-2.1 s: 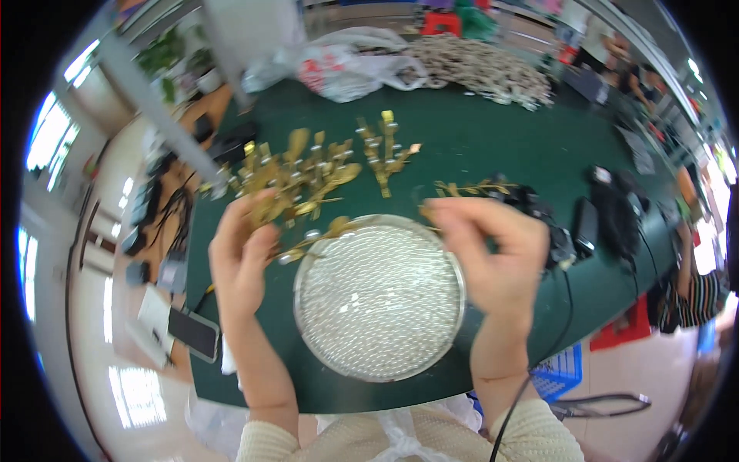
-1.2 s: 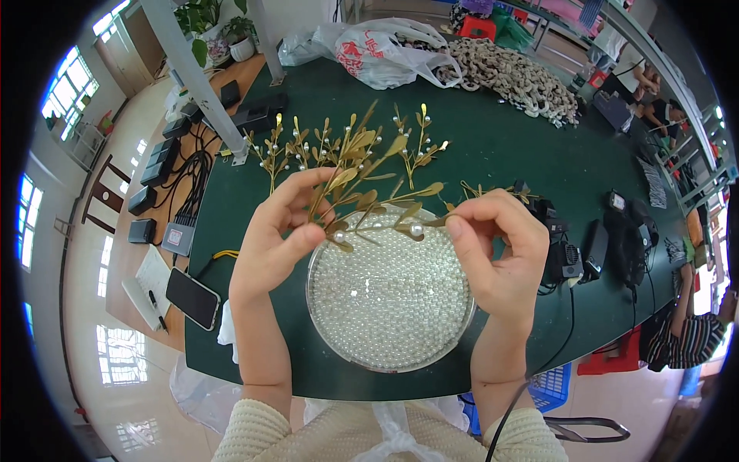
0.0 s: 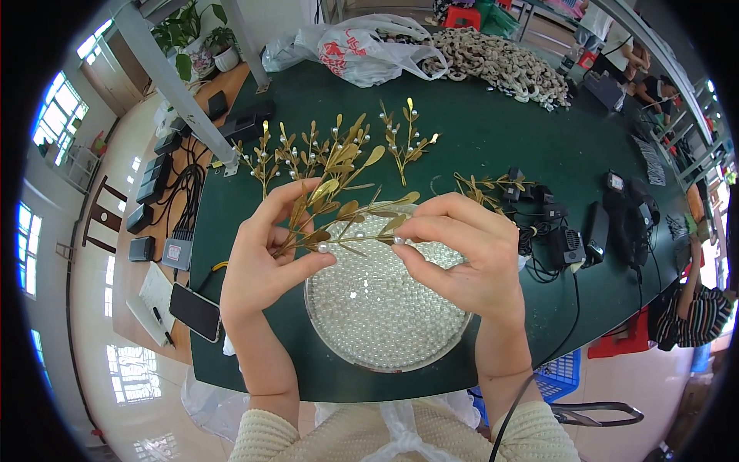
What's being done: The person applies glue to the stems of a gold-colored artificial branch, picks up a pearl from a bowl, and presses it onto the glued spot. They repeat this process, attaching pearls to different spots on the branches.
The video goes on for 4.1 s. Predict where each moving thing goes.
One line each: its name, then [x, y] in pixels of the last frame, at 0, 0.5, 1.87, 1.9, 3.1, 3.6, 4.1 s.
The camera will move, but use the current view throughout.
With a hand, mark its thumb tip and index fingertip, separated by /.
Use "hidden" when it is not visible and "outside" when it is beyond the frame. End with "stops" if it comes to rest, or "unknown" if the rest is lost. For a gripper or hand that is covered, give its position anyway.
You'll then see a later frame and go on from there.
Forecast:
gold artificial branch with pearls: [335, 208] [335, 209] [327, 197] [327, 195] [320, 156] [314, 156] [268, 161]
blue glue bottle: [513, 263] [513, 263] [513, 263] [513, 263] [513, 263] [516, 262] [511, 188]
left hand: [333, 261]/[312, 183] [332, 265]/[311, 188] [322, 249]/[303, 181] [321, 246]/[303, 179] [309, 217]/[313, 155] [297, 219]/[302, 155] [263, 218]/[249, 162]
right hand: [409, 245]/[411, 231] [406, 247]/[405, 234] [443, 222]/[451, 197] [458, 214]/[466, 192] [527, 275]/[575, 242] [501, 266]/[511, 259] [467, 213]/[472, 177]

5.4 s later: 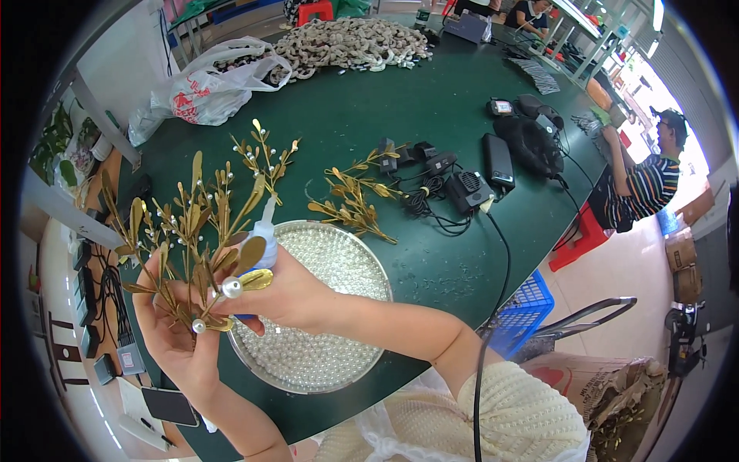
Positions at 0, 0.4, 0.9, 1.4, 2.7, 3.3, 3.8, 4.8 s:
gold artificial branch with pearls: [191, 277] [196, 287] [194, 291] [182, 292] [150, 250] [135, 252] [157, 242] [177, 246]
blue glue bottle: [256, 260] [257, 266] [254, 270] [251, 273] [293, 213] [260, 201] [301, 159] [285, 193]
left hand: [209, 308]/[150, 256] [206, 319]/[150, 264] [202, 326]/[145, 266] [192, 331]/[131, 272] [171, 301]/[126, 254] [160, 307]/[123, 257] [179, 304]/[136, 247] [192, 312]/[151, 240]
right hand: [210, 303]/[211, 275] [209, 299]/[207, 292] [211, 310]/[211, 307] [208, 318]/[212, 308] [251, 269]/[271, 224] [280, 236]/[271, 201] [346, 142]/[329, 196] [334, 182]/[357, 218]

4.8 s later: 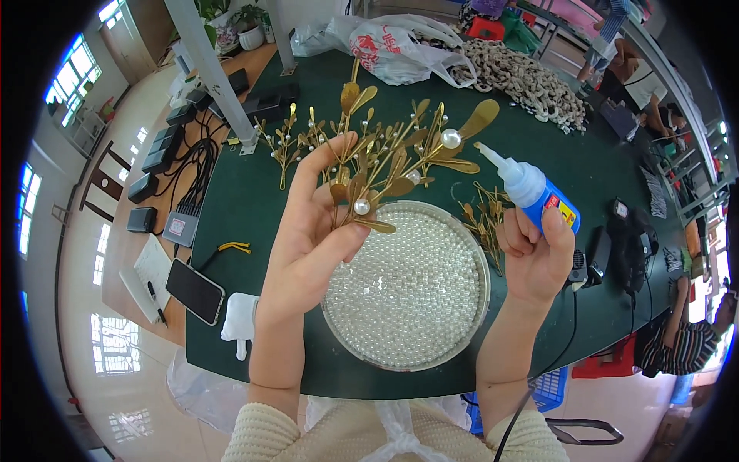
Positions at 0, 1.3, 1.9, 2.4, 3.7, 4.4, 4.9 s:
gold artificial branch with pearls: [379, 165] [380, 162] [392, 167] [409, 170] [408, 176] [368, 161] [342, 142]
blue glue bottle: [536, 196] [582, 183] [525, 205] [440, 223] [444, 222] [561, 194] [640, 356]
left hand: [358, 231]/[341, 142] [364, 209]/[348, 142] [387, 213]/[352, 143] [399, 228]/[372, 159] [396, 237]/[378, 159] [355, 200]/[325, 136] [327, 190]/[296, 128]
right hand: [553, 209]/[538, 241] [596, 196]/[571, 174] [480, 223]/[489, 208] [413, 234]/[426, 200] [414, 231]/[423, 211] [544, 215]/[542, 183] [619, 422]/[622, 363]

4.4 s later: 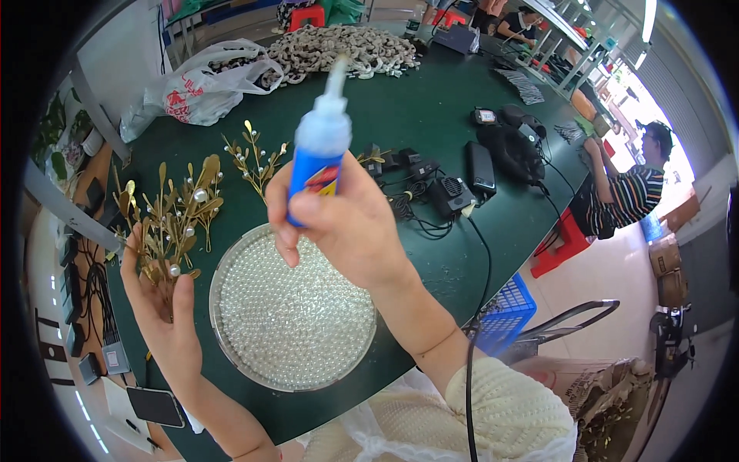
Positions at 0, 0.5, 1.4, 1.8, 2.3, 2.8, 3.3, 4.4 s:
gold artificial branch with pearls: [171, 233] [143, 232] [153, 238] [146, 240] [146, 253] [168, 239] [189, 235] [183, 229]
blue glue bottle: [319, 158] [484, 313] [487, 309] [278, 286] [285, 181] [329, 182] [279, 263] [290, 272]
left hand: [177, 273]/[133, 234] [149, 281]/[111, 242] [153, 282]/[118, 246] [145, 283]/[115, 247] [146, 293]/[115, 260] [183, 274]/[135, 234] [209, 277]/[158, 235] [171, 268]/[158, 222]
right hand: [301, 195]/[297, 160] [502, 409]/[410, 359] [431, 231]/[362, 208] [310, 343]/[260, 339] [290, 242]/[271, 192] [354, 165]/[337, 153] [274, 261]/[293, 221] [286, 259]/[293, 236]

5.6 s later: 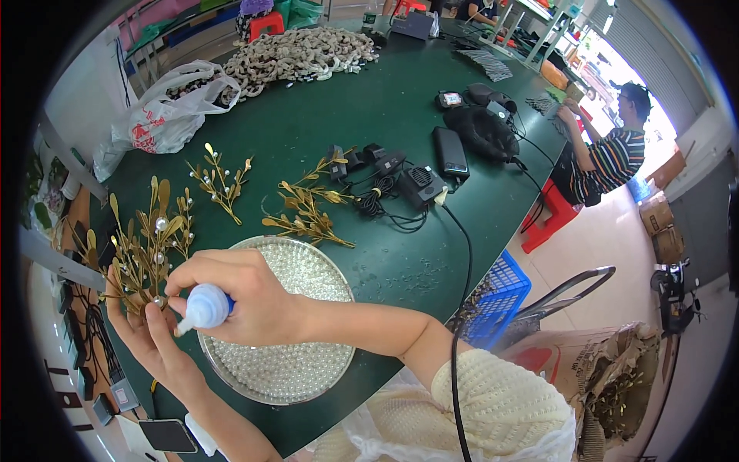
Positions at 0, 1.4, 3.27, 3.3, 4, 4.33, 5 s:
gold artificial branch with pearls: [146, 261] [135, 271] [125, 277] [127, 277] [127, 275] [139, 269] [140, 270]
blue glue bottle: [210, 306] [208, 323] [281, 163] [281, 158] [292, 174] [289, 177] [282, 171]
left hand: [142, 305]/[115, 276] [141, 308]/[100, 282] [133, 315]/[97, 290] [134, 315]/[99, 289] [132, 318]/[94, 293] [150, 311]/[111, 280] [148, 311]/[110, 282]
right hand: [180, 310]/[177, 291] [194, 329]/[168, 301] [304, 133]/[293, 144] [310, 132]/[296, 141] [310, 132]/[292, 145] [311, 135]/[285, 149] [305, 138]/[284, 165]

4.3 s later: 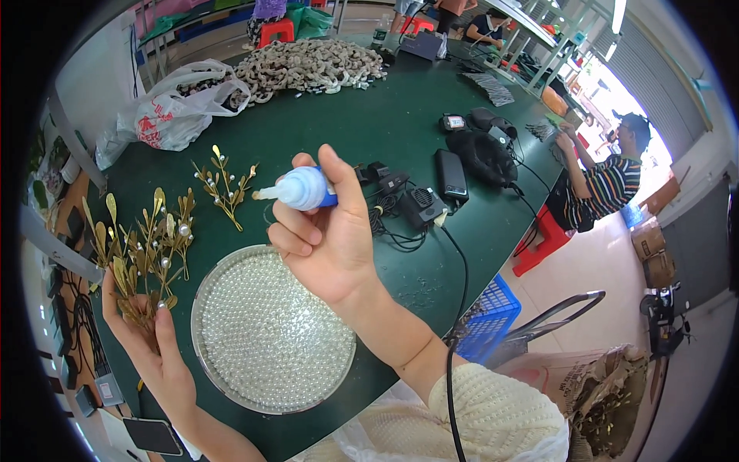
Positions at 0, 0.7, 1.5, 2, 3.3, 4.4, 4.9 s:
gold artificial branch with pearls: [141, 264] [142, 266] [129, 268] [129, 266] [134, 270] [130, 272] [123, 268]
blue glue bottle: [307, 188] [301, 182] [300, 192] [273, 206] [285, 204] [307, 200] [314, 191]
left hand: [150, 309]/[110, 273] [147, 309]/[109, 274] [131, 312]/[99, 283] [126, 314]/[93, 285] [138, 313]/[100, 279] [143, 317]/[100, 279] [132, 314]/[90, 282]
right hand: [332, 150]/[306, 161] [326, 152]/[305, 177] [326, 152]/[291, 171] [299, 157]/[294, 239] [305, 155]/[307, 235] [323, 154]/[323, 220] [335, 151]/[330, 208]

